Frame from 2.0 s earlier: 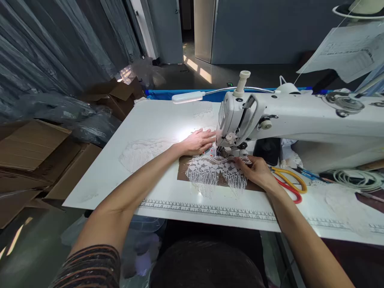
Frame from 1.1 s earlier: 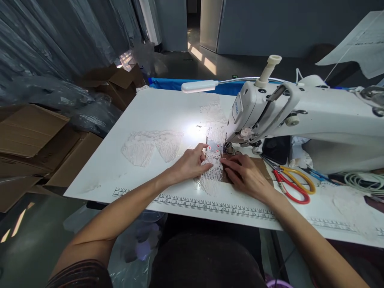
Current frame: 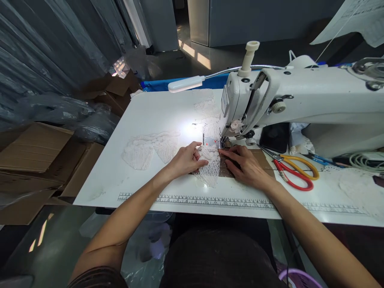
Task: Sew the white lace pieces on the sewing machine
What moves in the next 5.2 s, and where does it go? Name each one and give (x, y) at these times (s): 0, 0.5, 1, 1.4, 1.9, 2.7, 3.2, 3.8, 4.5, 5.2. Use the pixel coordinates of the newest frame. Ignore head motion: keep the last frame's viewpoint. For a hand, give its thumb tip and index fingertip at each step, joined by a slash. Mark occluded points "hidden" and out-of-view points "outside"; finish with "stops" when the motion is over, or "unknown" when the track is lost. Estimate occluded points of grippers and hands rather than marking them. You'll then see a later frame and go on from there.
left hand: (210, 163)/(204, 147) (207, 161)/(203, 146) (207, 161)/(203, 146) (206, 160)/(204, 146) (215, 161)/(219, 160) (219, 156)/(223, 149) (218, 162)/(220, 151) (216, 172)/(214, 162) (212, 170)/(214, 155) (213, 184)/(215, 180)
right hand: (227, 162)/(219, 152) (231, 160)/(222, 151) (228, 169)/(216, 164) (227, 172)/(215, 167) (227, 173)/(215, 167) (228, 169)/(219, 162) (228, 167)/(219, 160) (229, 170)/(218, 163) (231, 164)/(219, 158) (224, 164)/(215, 153)

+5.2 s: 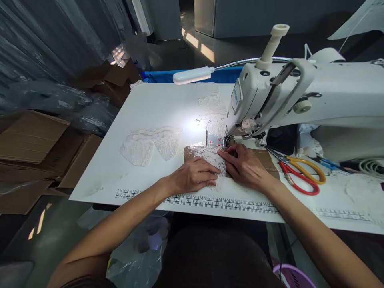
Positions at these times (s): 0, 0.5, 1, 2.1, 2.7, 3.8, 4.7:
left hand: (217, 185)/(219, 181) (216, 185)/(216, 183) (216, 184)/(219, 182) (218, 186)/(219, 184) (218, 186)/(216, 177) (212, 153)/(208, 155) (211, 149)/(213, 141)
right hand: (228, 163)/(218, 152) (234, 159)/(224, 146) (234, 162)/(224, 146) (239, 169)/(224, 162) (235, 175)/(223, 168) (234, 173)/(222, 166) (232, 172)/(222, 165)

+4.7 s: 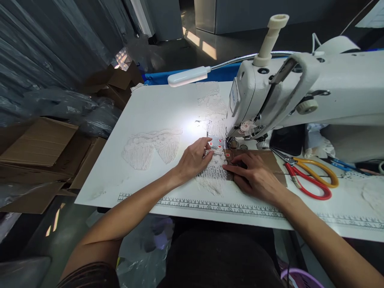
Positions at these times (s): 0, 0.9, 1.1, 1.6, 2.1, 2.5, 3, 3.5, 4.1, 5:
white lace piece: (214, 167) (217, 167) (218, 180) (219, 177) (218, 176) (220, 169) (221, 167) (222, 170) (223, 164) hidden
left hand: (212, 152)/(213, 143) (214, 172)/(209, 174) (223, 173)/(225, 166) (221, 170)/(219, 160) (223, 168)/(223, 152) (223, 162)/(226, 149) (222, 162)/(227, 148) (224, 161)/(227, 154) (225, 159)/(227, 151) unknown
right hand: (234, 175)/(223, 168) (234, 176)/(223, 168) (234, 175)/(222, 167) (233, 175)/(222, 168) (234, 173)/(223, 166) (236, 170)/(226, 160) (236, 169)/(225, 159) (236, 168)/(226, 159) (236, 162)/(227, 152) (264, 181)/(255, 166)

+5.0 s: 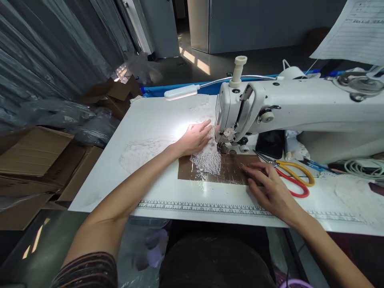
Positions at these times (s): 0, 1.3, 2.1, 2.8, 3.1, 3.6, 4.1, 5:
white lace piece: hidden (212, 168) (214, 165) (213, 156) (211, 151) (209, 146) (208, 141) (205, 135)
right hand: (250, 182)/(242, 168) (222, 179)/(215, 169) (229, 166)/(216, 163) (225, 168)/(216, 163) (226, 166)/(216, 160) (226, 163)/(217, 156) (227, 164)/(218, 157) (232, 154)/(228, 150)

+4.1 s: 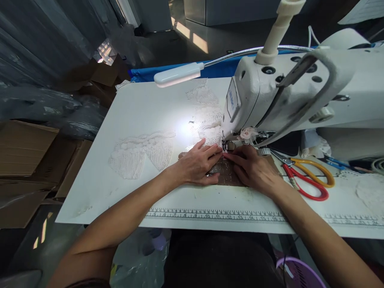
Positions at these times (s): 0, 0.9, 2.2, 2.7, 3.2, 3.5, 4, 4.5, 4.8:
white lace piece: (214, 138) (210, 132) stops
white lace piece: (142, 151) (142, 151) (146, 153) (148, 155) (221, 244) (235, 244) (230, 169) (234, 173) (214, 181)
left hand: (219, 174)/(224, 157) (220, 171)/(224, 148) (121, 148)/(126, 146) (141, 154)/(147, 152) (260, 244)/(258, 210) (235, 222)/(216, 223) (204, 163)/(200, 157) (222, 192)/(227, 173) (212, 175)/(211, 149)
right hand: (235, 164)/(224, 155) (242, 153)/(235, 147) unknown

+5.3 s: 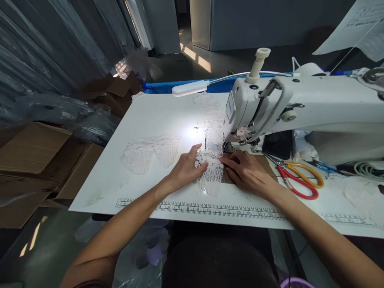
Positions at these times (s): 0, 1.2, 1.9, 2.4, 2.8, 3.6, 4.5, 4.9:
white lace piece: (211, 170) (212, 167) (210, 168) (216, 172) (218, 174) (217, 171) stops
left hand: (209, 165)/(202, 147) (209, 162)/(200, 146) (206, 156)/(206, 147) (214, 175)/(217, 168) (217, 173)/(219, 163) (221, 164)/(223, 152) (222, 164)/(224, 158) (223, 164)/(223, 157)
right hand: (228, 172)/(220, 162) (235, 170)/(223, 163) (232, 178)/(220, 173) (232, 177)/(220, 172) (231, 176)/(220, 172) (232, 174)/(221, 167) (233, 173)/(221, 166) (232, 170)/(223, 162)

